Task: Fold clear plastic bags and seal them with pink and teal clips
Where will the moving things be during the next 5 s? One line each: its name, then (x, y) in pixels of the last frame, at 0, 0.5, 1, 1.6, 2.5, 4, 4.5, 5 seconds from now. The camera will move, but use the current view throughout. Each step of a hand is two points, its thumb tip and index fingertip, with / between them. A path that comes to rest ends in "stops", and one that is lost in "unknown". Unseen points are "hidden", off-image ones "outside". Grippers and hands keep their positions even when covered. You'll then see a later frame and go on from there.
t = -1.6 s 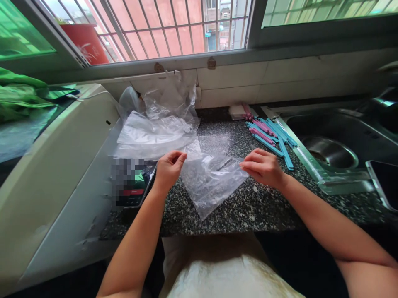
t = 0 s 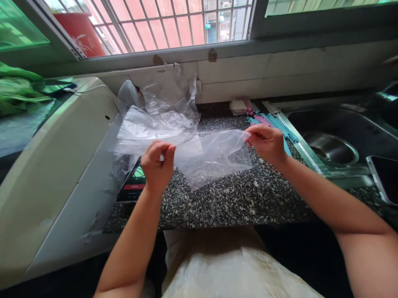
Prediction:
clear plastic zip bag: (215, 157) (207, 160) (209, 165) (212, 165) (218, 173) (223, 193) (224, 193) (216, 196)
left hand: (174, 147)/(173, 152) (181, 158)/(182, 161) (173, 154)/(172, 156) (174, 141)/(173, 147) (210, 211)/(211, 214) (196, 196)/(193, 189) (186, 177)/(181, 173) (210, 153)/(206, 156)
right hand: (246, 135)/(247, 137) (231, 142)/(230, 140) (237, 135)/(236, 141) (237, 146)/(238, 150) (257, 164)/(261, 168) (228, 149)/(231, 152) (222, 148)/(226, 149) (220, 150)/(221, 154)

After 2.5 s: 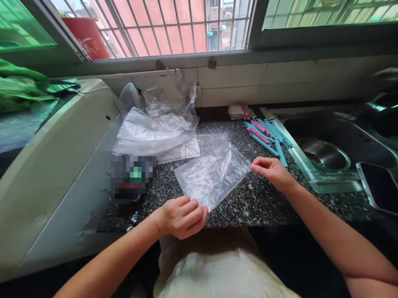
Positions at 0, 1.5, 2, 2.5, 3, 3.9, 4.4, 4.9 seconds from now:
clear plastic zip bag: (213, 174) (218, 194) (219, 194) (211, 196) (209, 200) (237, 167) (217, 191) (219, 208)
left hand: (204, 211)/(205, 214) (191, 196)/(188, 189) (182, 178)/(178, 174) (206, 154)/(202, 158) (202, 155)/(197, 159) (194, 156)/(195, 146) (195, 206)/(200, 204) (186, 213)/(193, 208)
right hand: (250, 166)/(255, 170) (224, 151)/(227, 154) (219, 150)/(222, 151) (216, 151)/(217, 155) (221, 171)/(226, 170) (251, 191)/(242, 194) (241, 211)/(233, 207) (249, 196)/(241, 196)

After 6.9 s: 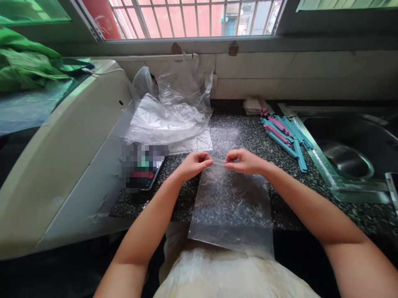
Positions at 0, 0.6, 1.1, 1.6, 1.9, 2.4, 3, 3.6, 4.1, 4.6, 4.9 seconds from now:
clear plastic zip bag: (233, 207) (231, 209) (232, 209) (229, 208) (227, 208) (219, 209) (213, 208) (212, 209) (210, 210) (211, 210) (212, 213)
left hand: (215, 163)/(209, 166) (218, 167)/(214, 168) stops

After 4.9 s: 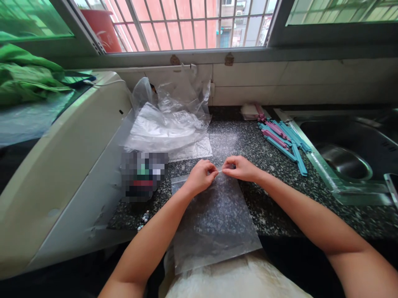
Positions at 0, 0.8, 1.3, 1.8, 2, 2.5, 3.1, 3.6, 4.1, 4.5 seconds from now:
clear plastic zip bag: (214, 220) (220, 218) (221, 220) (224, 219) (226, 220) (229, 217) (235, 213) (241, 211) (244, 210) (247, 210)

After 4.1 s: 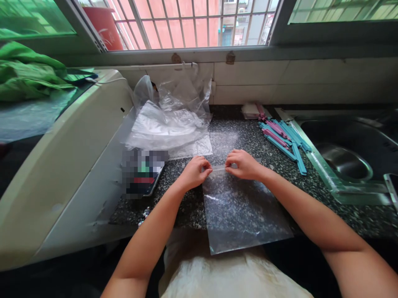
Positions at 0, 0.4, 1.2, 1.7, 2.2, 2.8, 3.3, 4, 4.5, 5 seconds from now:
clear plastic zip bag: (243, 208) (246, 208) (235, 196) (227, 214) (233, 219) (234, 195) (232, 189) (229, 188) stops
left hand: (210, 170)/(210, 173) (211, 170)/(211, 173) (198, 171)/(194, 176) (177, 226)/(180, 221) (196, 222)/(202, 210) (200, 201)/(199, 208) (200, 193)/(195, 204) (200, 194)/(196, 205) (200, 194)/(196, 205) (199, 195)/(196, 201)
right hand: (226, 169)/(227, 170) (224, 169)/(225, 172) (242, 178)/(241, 177) (264, 230)/(253, 223) (275, 226)/(265, 223) (275, 214)/(271, 218) (266, 199)/(276, 214) (259, 187)/(272, 201) (259, 195)/(262, 198) (257, 207)/(255, 209)

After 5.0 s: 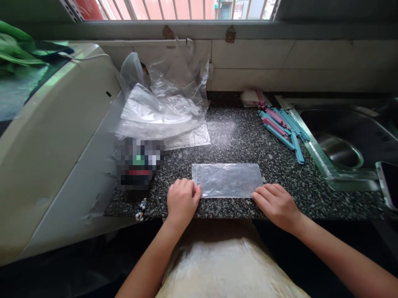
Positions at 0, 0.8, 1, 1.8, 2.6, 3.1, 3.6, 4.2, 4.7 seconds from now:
clear plastic zip bag: (228, 180) (229, 184) (232, 182) (230, 162) (241, 182) (240, 182) (241, 201) (237, 199) (229, 190)
left hand: (198, 185)/(194, 191) (205, 203)/(205, 200) (202, 200)/(206, 198) (212, 139)/(208, 142) (222, 143)/(219, 146) (219, 151)/(213, 156) (228, 164)/(222, 168) (224, 160)/(220, 164) (222, 150)/(212, 156)
right hand: (256, 196)/(253, 198) (265, 197)/(264, 199) (269, 191)/(269, 193) (235, 149)/(238, 153) (255, 161)/(253, 166) (235, 157)/(241, 163) (231, 158)/(234, 162) (235, 156)/(238, 159) (237, 151)/(241, 155)

